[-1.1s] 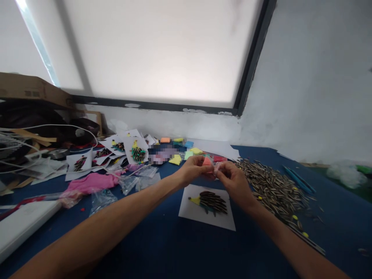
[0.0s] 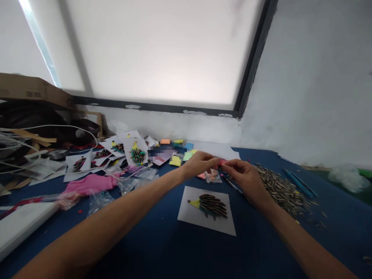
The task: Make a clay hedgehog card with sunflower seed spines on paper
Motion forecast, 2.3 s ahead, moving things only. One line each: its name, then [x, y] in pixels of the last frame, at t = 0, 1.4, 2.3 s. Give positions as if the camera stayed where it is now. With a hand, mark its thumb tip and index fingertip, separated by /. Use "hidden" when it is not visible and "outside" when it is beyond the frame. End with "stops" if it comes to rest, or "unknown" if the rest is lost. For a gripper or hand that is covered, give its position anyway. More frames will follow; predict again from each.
left hand: [220, 161]/[219, 167] [219, 159]/[211, 166] [217, 153]/[226, 178]
right hand: [221, 165]/[222, 167] [220, 165]/[220, 171] [214, 171]/[216, 163]

